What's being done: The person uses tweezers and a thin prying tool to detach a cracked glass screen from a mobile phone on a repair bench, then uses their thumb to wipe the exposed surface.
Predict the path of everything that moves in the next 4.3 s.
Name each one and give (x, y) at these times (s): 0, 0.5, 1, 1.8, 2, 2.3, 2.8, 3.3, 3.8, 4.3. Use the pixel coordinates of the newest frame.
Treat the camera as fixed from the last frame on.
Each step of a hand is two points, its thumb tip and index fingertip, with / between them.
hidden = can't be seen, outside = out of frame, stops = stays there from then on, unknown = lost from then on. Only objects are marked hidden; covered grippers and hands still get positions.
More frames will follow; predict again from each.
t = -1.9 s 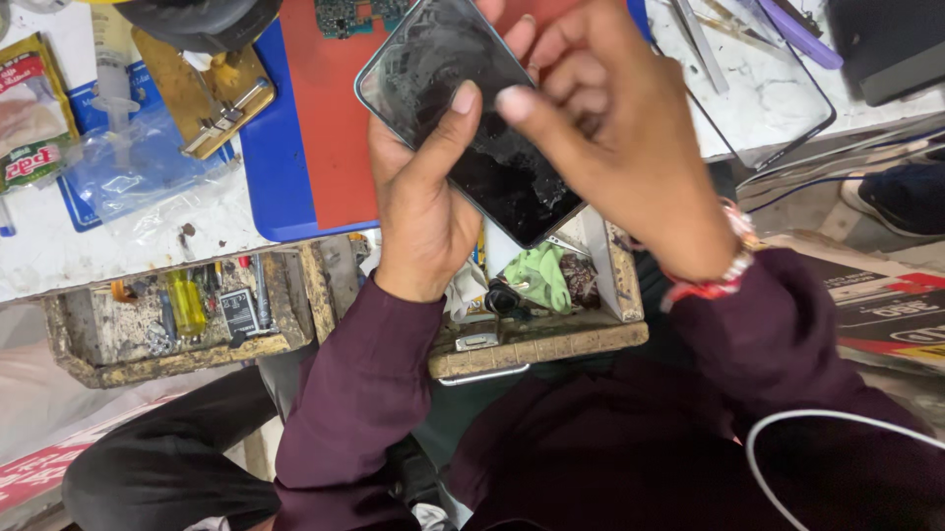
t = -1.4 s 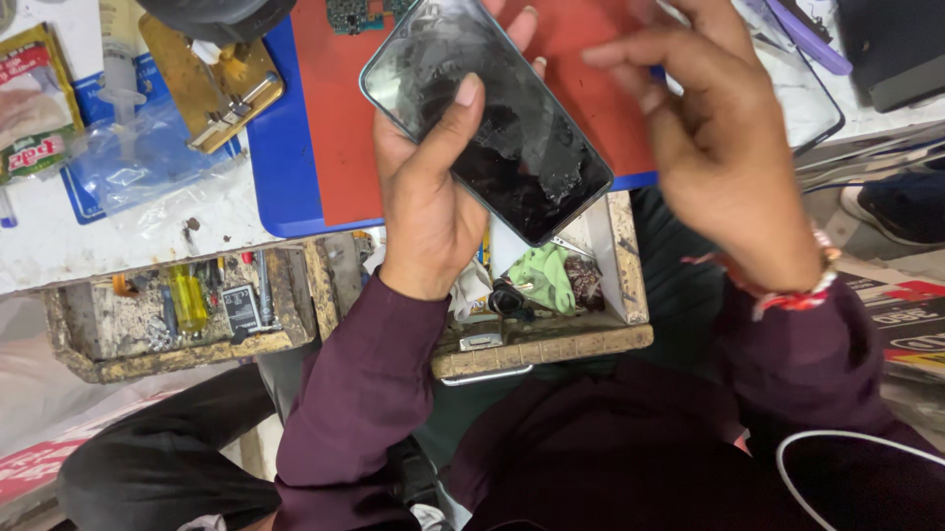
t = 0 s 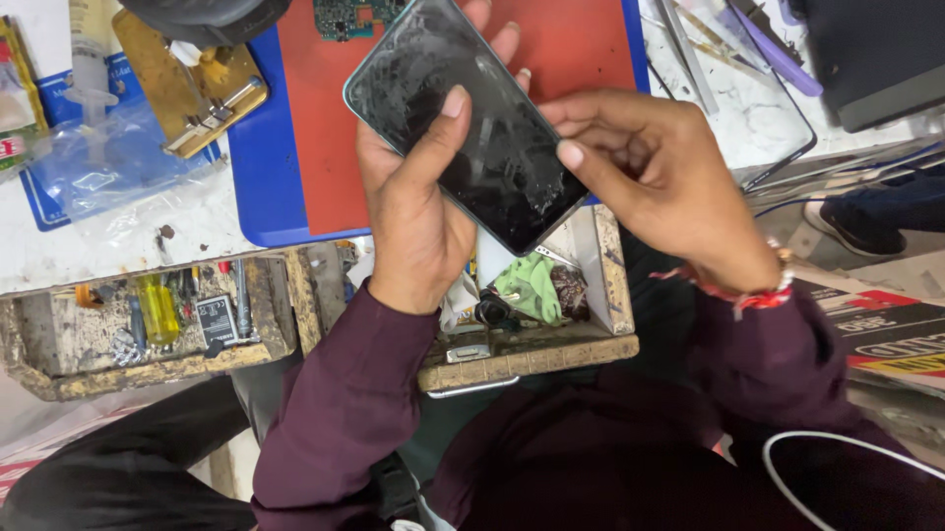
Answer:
left hand: (460, 97)/(445, 32) (462, 97)/(443, 30) (463, 99)/(441, 34) (461, 98)/(448, 49) (460, 99)/(450, 52) (455, 101)/(436, 50) (451, 99)/(443, 53) (455, 102)/(443, 51) (453, 100)/(444, 48) (463, 102)/(454, 51)
right hand: (562, 153)/(543, 116) (580, 165)/(555, 118) (565, 143)/(548, 115) (582, 142)/(559, 118) (571, 159)/(553, 127) (579, 170)/(562, 119) (618, 108)/(596, 88) (594, 140)/(565, 109) (585, 158)/(567, 121) (541, 88)/(583, 150)

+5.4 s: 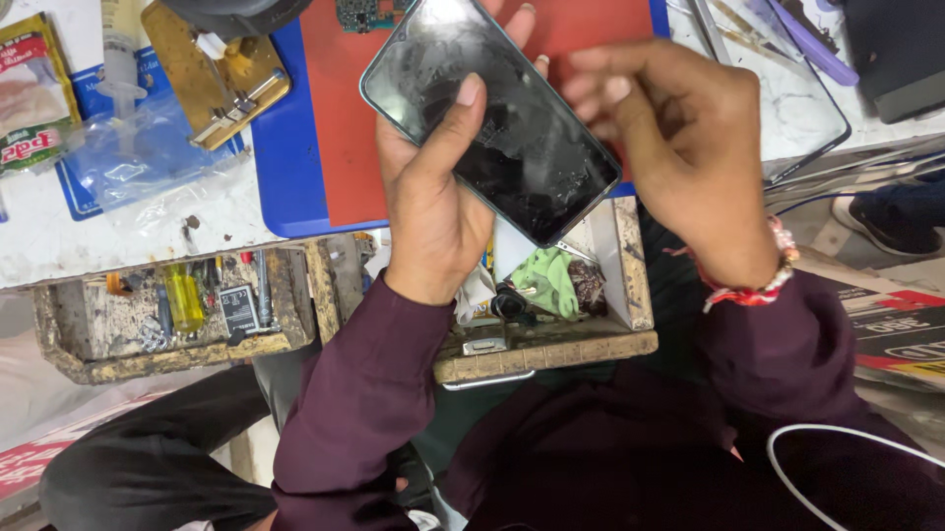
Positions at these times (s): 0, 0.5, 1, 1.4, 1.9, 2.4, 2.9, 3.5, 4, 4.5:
left hand: (476, 85)/(464, 28) (474, 88)/(461, 37) (473, 88)/(458, 41) (471, 88)/(469, 49) (472, 89)/(471, 55) (477, 88)/(474, 57) (476, 86)/(475, 64) (476, 87)/(467, 48) (478, 89)/(457, 33) (495, 96)/(465, 42)
right hand: (607, 87)/(579, 68) (575, 105)/(571, 78) (569, 87)/(569, 78) (580, 115)/(564, 96) (572, 110)/(562, 87) (608, 163)/(586, 93) (599, 152)/(584, 99) (606, 152)/(611, 147) (583, 68)/(600, 73) outside/(578, 46)

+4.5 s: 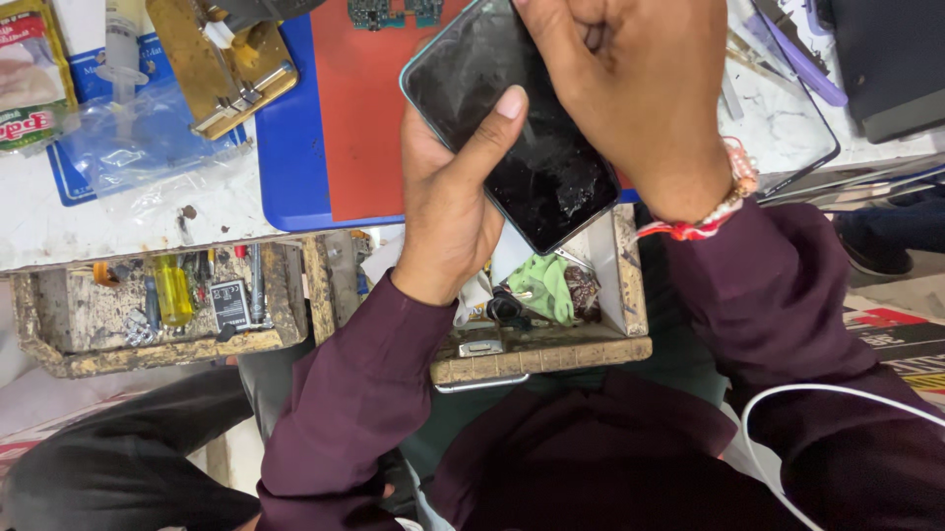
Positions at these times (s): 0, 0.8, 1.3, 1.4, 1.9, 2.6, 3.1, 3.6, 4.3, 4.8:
black smartphone with teal frame: (511, 125) (521, 137) (524, 140) (526, 141) (522, 135) (497, 118) (619, 68) (612, 131) (594, 147) (592, 144)
left hand: (515, 103)/(487, 53) (538, 113)/(531, 45) (544, 120)/(533, 50) (548, 117)/(530, 51) (543, 117)/(535, 48) (493, 94)/(489, 35) (476, 114)/(536, 58) (544, 128)/(641, 116) (546, 136)/(633, 133) (548, 141)/(635, 139)
right hand: outside/(595, 60) (570, 20)/(584, 28) (577, 7)/(579, 4) (574, 1)/(585, 3) outside/(620, 12) (566, 89)/(563, 30) unknown

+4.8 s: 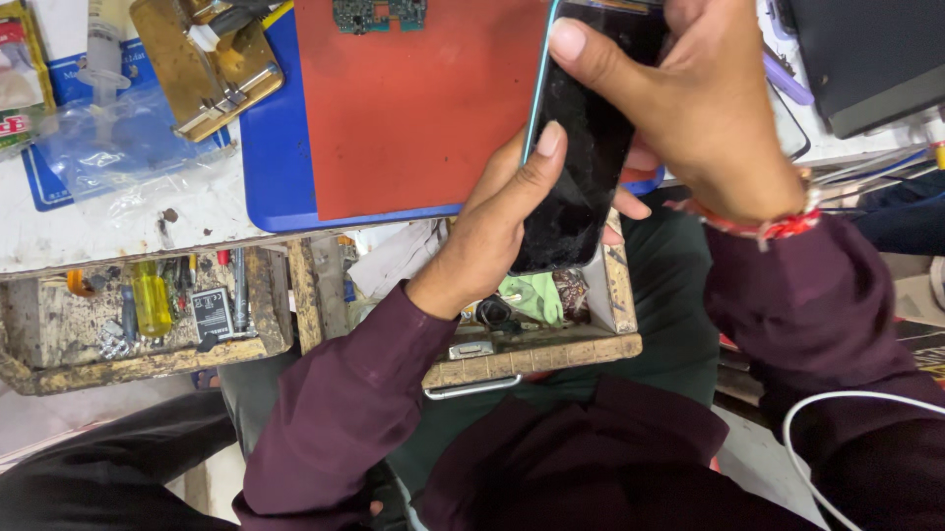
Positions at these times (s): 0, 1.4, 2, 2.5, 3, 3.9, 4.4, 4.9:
left hand: (546, 124)/(623, 129) (558, 130)/(628, 141) (567, 124)/(626, 142) (558, 130)/(625, 136) stops
right hand: (568, 40)/outside (576, 68)/(598, 14) (578, 79)/(594, 6) (580, 78)/(596, 2) (576, 42)/(577, 13) (577, 60)/(584, 35) (585, 86)/(587, 38) (583, 74)/(574, 8)

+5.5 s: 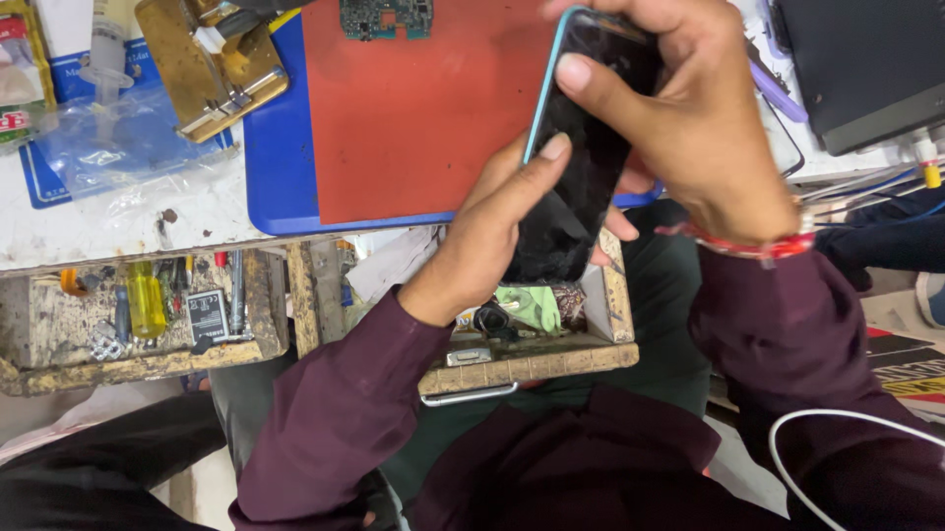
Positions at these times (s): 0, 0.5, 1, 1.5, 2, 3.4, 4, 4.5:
black smartphone with teal frame: (582, 145) (584, 144) (583, 143) (582, 140) (579, 136) (567, 133) (569, 129) (559, 132)
left hand: (558, 136)/(621, 144) (555, 138)/(617, 144) (555, 135)/(618, 149) (554, 133)/(619, 148) (550, 128)/(622, 145) (539, 129)/(603, 111) (544, 131)/(590, 108) (531, 136)/(587, 106)
right hand: (566, 69)/(563, 24) (603, 80)/(588, 27) (615, 78)/(596, 10) (602, 69)/(586, 20) (601, 46)/(581, 27) (648, 9)/(612, 25) (562, 44)/outside (575, 55)/outside

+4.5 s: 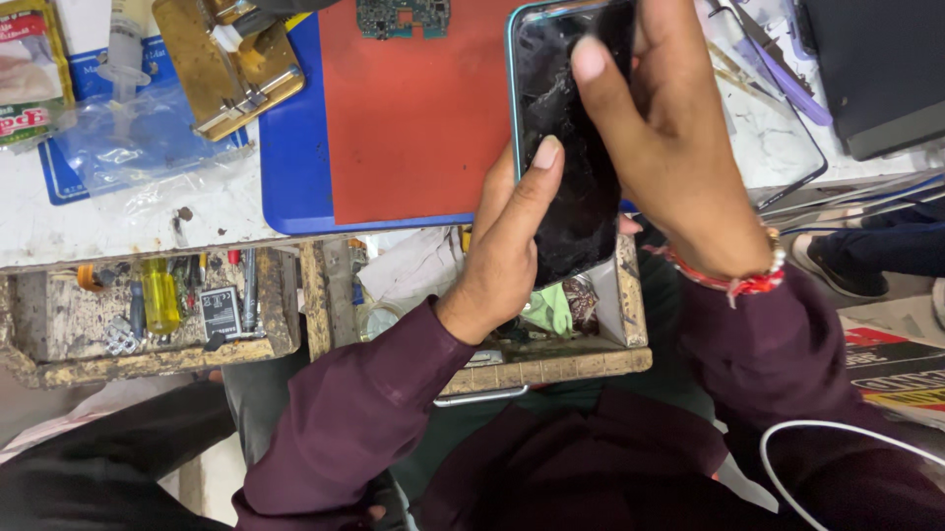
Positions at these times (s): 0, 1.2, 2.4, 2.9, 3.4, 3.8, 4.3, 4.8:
left hand: (544, 144)/(599, 113) (546, 145)/(593, 120) (544, 144)/(592, 118) (541, 143)/(594, 120) (537, 147)/(565, 101) (537, 151)/(560, 107) stops
right hand: (590, 62)/outside (570, 48)/outside (571, 60)/outside (576, 85)/outside (573, 79)/outside (581, 96)/outside (583, 66)/outside (580, 72)/outside

